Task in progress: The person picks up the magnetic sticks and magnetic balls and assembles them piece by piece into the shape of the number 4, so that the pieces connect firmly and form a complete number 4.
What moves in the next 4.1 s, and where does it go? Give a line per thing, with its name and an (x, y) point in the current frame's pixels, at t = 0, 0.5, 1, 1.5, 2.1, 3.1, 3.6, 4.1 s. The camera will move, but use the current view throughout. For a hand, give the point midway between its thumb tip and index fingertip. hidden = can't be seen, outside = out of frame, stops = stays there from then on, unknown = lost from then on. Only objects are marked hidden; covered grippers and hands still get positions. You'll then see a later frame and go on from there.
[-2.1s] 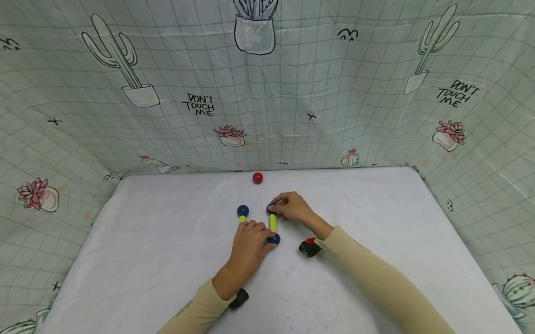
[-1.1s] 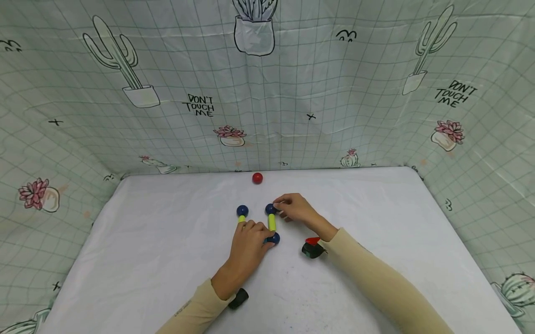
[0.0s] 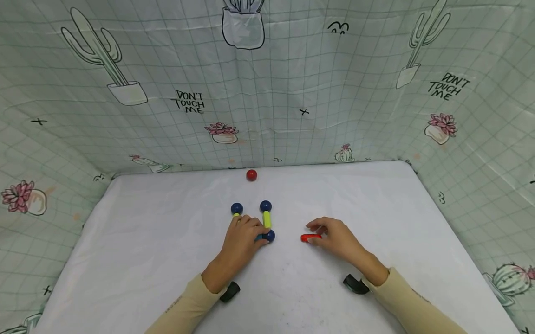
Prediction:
red magnetic stick: (311, 238) (311, 238) (301, 242) (288, 257) (273, 256) (270, 253) stops
right hand: (310, 233) (310, 239) (302, 244) (288, 253) (275, 252) (272, 250) (273, 250) (280, 238)

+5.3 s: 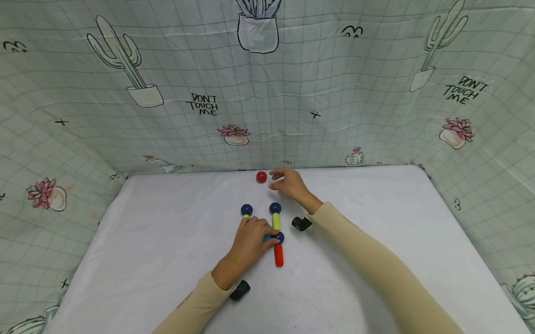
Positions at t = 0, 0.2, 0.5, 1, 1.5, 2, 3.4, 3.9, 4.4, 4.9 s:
red magnetic ball: (262, 177) (262, 177) (262, 177) (261, 177) (262, 178) (270, 182) (300, 238) (298, 255) (292, 268) (287, 276)
right hand: (272, 179) (269, 176) (266, 175) (263, 175) (262, 177) (271, 180) (302, 236) (299, 253) (293, 266) (288, 273)

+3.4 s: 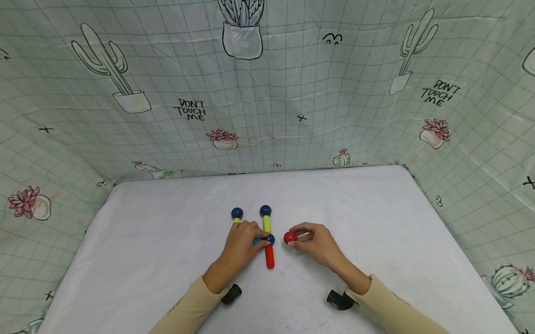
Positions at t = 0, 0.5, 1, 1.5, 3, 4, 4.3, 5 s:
red magnetic ball: (290, 238) (288, 256) (282, 268) (278, 276) (271, 276) stops
left hand: (272, 238) (271, 238) (271, 237) (271, 237) (271, 238) (271, 238) (271, 238) (257, 230)
right hand: (292, 237) (289, 253) (283, 266) (279, 274) (274, 274) (274, 274) (277, 272) (310, 241)

